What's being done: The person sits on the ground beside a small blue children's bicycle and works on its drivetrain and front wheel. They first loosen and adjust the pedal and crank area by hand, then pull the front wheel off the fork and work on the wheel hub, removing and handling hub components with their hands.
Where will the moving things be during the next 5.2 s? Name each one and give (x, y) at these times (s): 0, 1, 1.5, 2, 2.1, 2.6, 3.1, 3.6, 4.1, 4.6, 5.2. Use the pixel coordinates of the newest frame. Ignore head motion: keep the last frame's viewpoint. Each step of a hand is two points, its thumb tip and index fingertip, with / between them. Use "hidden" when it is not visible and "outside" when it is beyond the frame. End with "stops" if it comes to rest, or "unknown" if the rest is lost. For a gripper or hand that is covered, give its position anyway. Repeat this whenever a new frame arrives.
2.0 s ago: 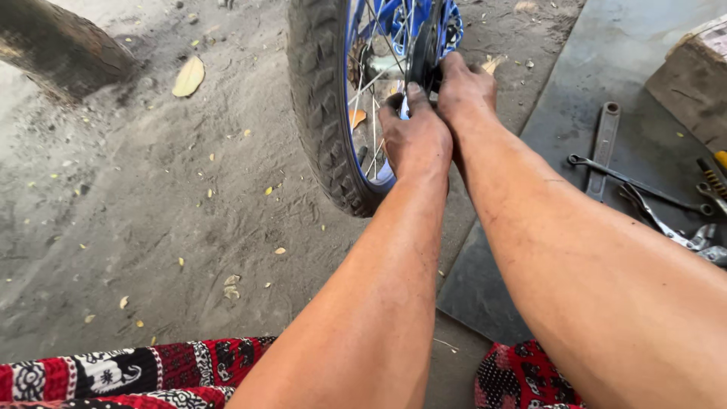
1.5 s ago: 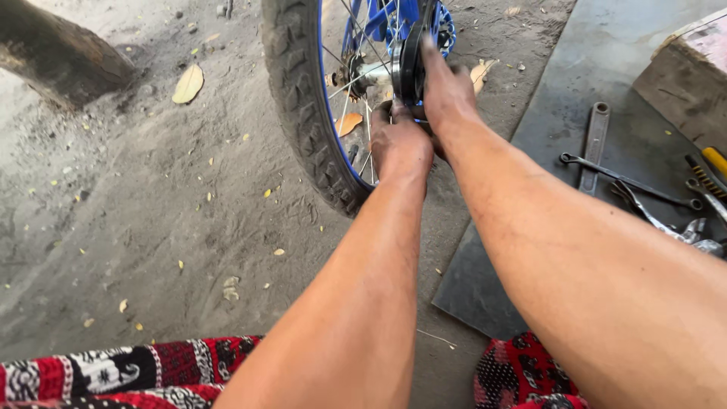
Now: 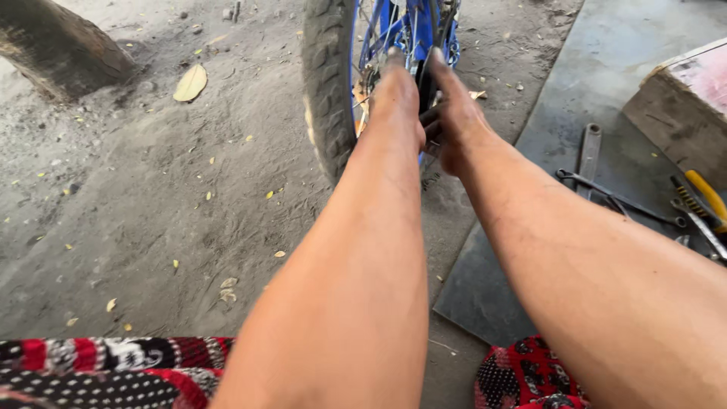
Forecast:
small bicycle wheel with blue rim: (366, 70) (354, 75) (350, 81) (350, 82) (348, 84) (358, 100) (364, 89) (384, 108) (366, 93) (373, 106) (350, 114)
left hand: (407, 58)/(419, 79) (388, 46)/(403, 68) (389, 57)/(402, 77) (394, 71)/(404, 87) (395, 68)/(409, 84) (391, 84)/(418, 88) (396, 71)/(417, 85) (422, 90)/(449, 113) (401, 84)/(420, 89) (402, 98)/(417, 104) (377, 119)/(389, 120)
right hand: (435, 57)/(420, 86) (411, 45)/(393, 74) (414, 54)/(399, 87) (424, 53)/(401, 85) (424, 54)/(401, 83) (441, 49)/(419, 91) (486, 109)/(472, 131) (442, 154)/(429, 160) (417, 183)/(412, 184) (487, 78)/(440, 103) (461, 107)/(444, 126)

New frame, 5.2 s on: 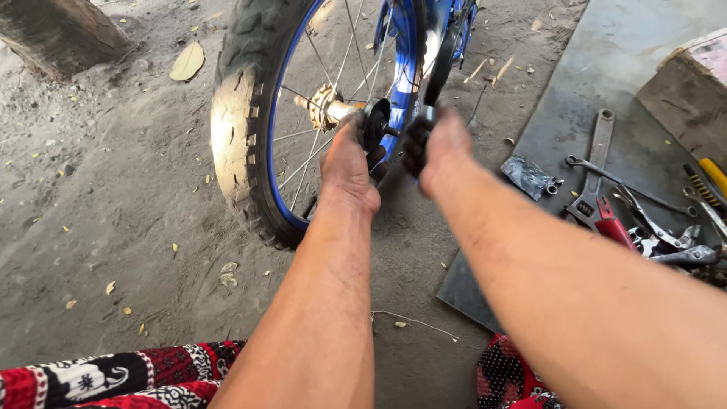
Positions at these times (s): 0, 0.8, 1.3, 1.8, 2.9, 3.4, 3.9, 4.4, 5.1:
small bicycle wheel with blue rim: (327, 109) (311, 110) (308, 119) (306, 121) (313, 123) (320, 122) (310, 118) (330, 131) (343, 164)
left hand: (356, 114)/(368, 115) (316, 116)/(338, 130) (332, 121)/(352, 133) (335, 125)/(352, 134) (344, 151)/(327, 152) (355, 153)/(333, 153) (349, 152)/(318, 143) (349, 130)/(340, 143) (341, 154)/(328, 178)
right hand: (441, 101)/(424, 121) (364, 149)/(342, 171) (362, 138)/(352, 159) (364, 139)/(355, 156) (353, 140)/(356, 155) (360, 141)/(365, 148) (384, 154)/(372, 173) (398, 136)/(397, 143) (498, 183)/(508, 197)

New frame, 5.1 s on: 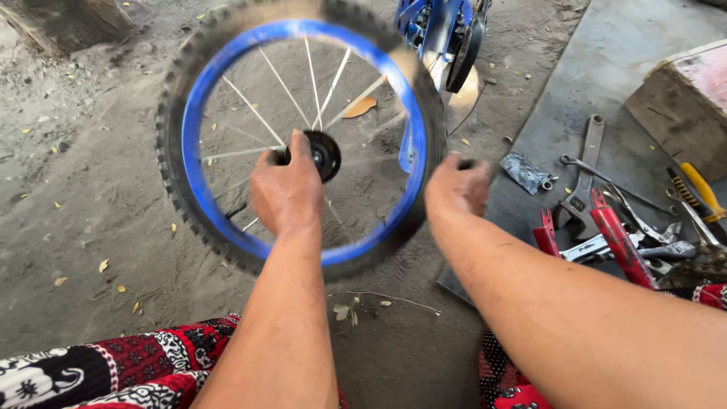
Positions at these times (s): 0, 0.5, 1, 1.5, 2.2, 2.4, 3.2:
small bicycle wheel with blue rim: (302, 142) (377, 219) (379, 236) (393, 239) (398, 252) (403, 255) (382, 246)
left hand: (298, 130)/(288, 157) (372, 192)/(367, 208) (392, 203)/(384, 226) (401, 219)/(384, 234) (402, 216)/(381, 239) (409, 221)/(383, 242) (401, 210)/(391, 186)
right hand: (455, 155)/(467, 168) (480, 184)/(503, 190) (426, 209)/(420, 205) (443, 227)/(433, 199) (416, 224)/(419, 215) (423, 228)/(423, 211) (436, 214)/(429, 201)

